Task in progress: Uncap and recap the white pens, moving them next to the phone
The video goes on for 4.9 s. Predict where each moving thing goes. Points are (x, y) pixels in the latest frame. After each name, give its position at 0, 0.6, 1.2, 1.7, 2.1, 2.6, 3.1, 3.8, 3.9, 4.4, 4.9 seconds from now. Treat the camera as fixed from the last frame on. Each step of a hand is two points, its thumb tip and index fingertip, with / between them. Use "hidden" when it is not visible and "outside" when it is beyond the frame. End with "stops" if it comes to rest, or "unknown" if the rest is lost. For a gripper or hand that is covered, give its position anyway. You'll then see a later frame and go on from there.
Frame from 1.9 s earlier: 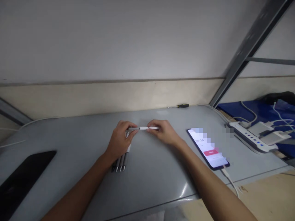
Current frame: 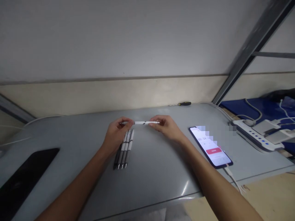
white pen with grey grip: (139, 123) (143, 122) (147, 122) (168, 124) (167, 125) (167, 125) (167, 124) (164, 126) (162, 127) (170, 144) (177, 142)
left hand: (134, 122)/(132, 123) (137, 124)/(138, 131) (137, 126)/(140, 129) (137, 127)/(140, 130) (138, 128)/(139, 131) (138, 129)/(139, 131) (139, 129)/(139, 131) (135, 130)/(134, 131) (134, 132)/(133, 132) (134, 135)/(134, 136) (136, 137)/(135, 140)
right hand: (149, 124)/(149, 125) (153, 119)/(152, 117) (156, 115)/(156, 117) (167, 107)/(166, 107) (166, 108)/(166, 106) (167, 108)/(167, 106) (167, 108)/(167, 106) (162, 110)/(158, 110) (158, 115)/(155, 114) (165, 131)/(164, 130) (170, 135)/(170, 131)

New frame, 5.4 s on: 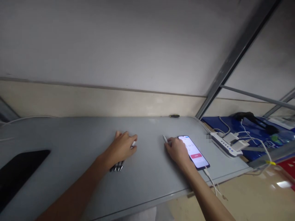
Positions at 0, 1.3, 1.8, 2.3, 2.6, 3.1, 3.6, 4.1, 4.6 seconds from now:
white pen with grey grip: (171, 149) (173, 154) (173, 154) (173, 154) (173, 154) (173, 154) (173, 154) (173, 154) hidden
white pen with grey grip: (128, 153) (137, 133) (138, 132) (138, 131) (139, 132) (140, 130) (140, 132) (140, 132) (143, 131)
left hand: (134, 145)/(134, 146) (139, 135)/(139, 135) (133, 134)/(133, 139) (134, 131)/(133, 137) (136, 134)/(136, 135) (135, 133)/(135, 134) (136, 134)/(136, 135) (137, 134)/(137, 136) (134, 134)/(138, 132)
right hand: (167, 144)/(167, 143) (148, 128)/(151, 137) (148, 128)/(152, 136) (149, 126)/(151, 135) (151, 126)/(152, 135) (150, 132)/(148, 127) (150, 131)/(150, 133) (151, 134)/(150, 133) (157, 132)/(152, 131)

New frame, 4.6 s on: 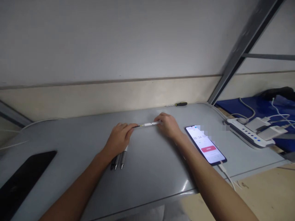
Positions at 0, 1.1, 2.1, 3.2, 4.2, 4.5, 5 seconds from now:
left hand: (133, 129)/(139, 126) (133, 129)/(138, 127) (131, 129)/(136, 126) (136, 130)/(137, 132) (135, 129)/(136, 129) stops
right hand: (160, 124)/(154, 123) (161, 125)/(154, 123) (159, 124)/(153, 123) (150, 127)/(147, 126) (149, 126)/(151, 123) (148, 129)/(150, 122) (148, 128)/(150, 124)

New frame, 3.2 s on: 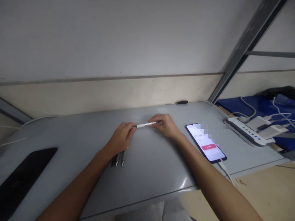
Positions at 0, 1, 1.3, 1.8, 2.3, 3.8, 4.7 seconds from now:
white pen with grey grip: (139, 126) (138, 124) (137, 124) (137, 124) (136, 124) (167, 119) (169, 121)
left hand: (136, 128)/(138, 130) (135, 127)/(137, 127) (134, 126)/(137, 127) (134, 127)/(137, 126) (134, 127)/(136, 128) (130, 133)/(129, 127) (130, 133)/(131, 128)
right hand: (150, 125)/(147, 124) (149, 124)/(151, 121) (148, 126)/(150, 120) (148, 126)/(150, 122) (149, 121)/(151, 127) (166, 105)/(165, 102) (166, 104)/(170, 108)

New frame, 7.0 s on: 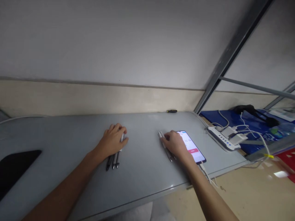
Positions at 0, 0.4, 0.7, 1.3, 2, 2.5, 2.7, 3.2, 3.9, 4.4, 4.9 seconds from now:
white pen with grey grip: (120, 151) (120, 151) (120, 151) (120, 151) (120, 151) (120, 151) (120, 151) (121, 154) (131, 145) (136, 132) (135, 131)
left hand: (126, 138)/(125, 136) (126, 138)/(125, 136) (126, 138)/(125, 136) (126, 137)/(125, 137) (125, 137)/(125, 137) (126, 139)/(125, 142) (127, 139)/(127, 141) (127, 140)/(129, 137) (139, 141)/(138, 141) (134, 133)/(134, 134) (131, 132)/(131, 138)
right hand: (163, 137)/(165, 142) (165, 137)/(165, 133) (163, 139)/(164, 134) (169, 138)/(165, 136) (165, 138)/(165, 133) (151, 135)/(148, 130) (145, 135)/(141, 132) (145, 138)/(142, 138) (140, 138)/(139, 139) (148, 126)/(149, 139) (146, 130)/(146, 132)

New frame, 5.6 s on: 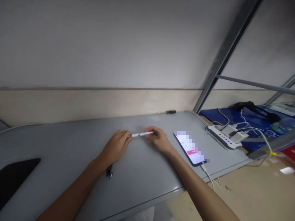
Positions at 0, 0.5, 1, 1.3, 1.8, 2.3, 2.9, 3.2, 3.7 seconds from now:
right hand: (145, 135)/(145, 134) (146, 132)/(146, 139) (146, 135)/(145, 134) (146, 138)/(146, 135) (150, 138)/(146, 137) (155, 134)/(152, 132) (154, 134)/(150, 133) (154, 135)/(149, 133) (155, 133)/(151, 130)

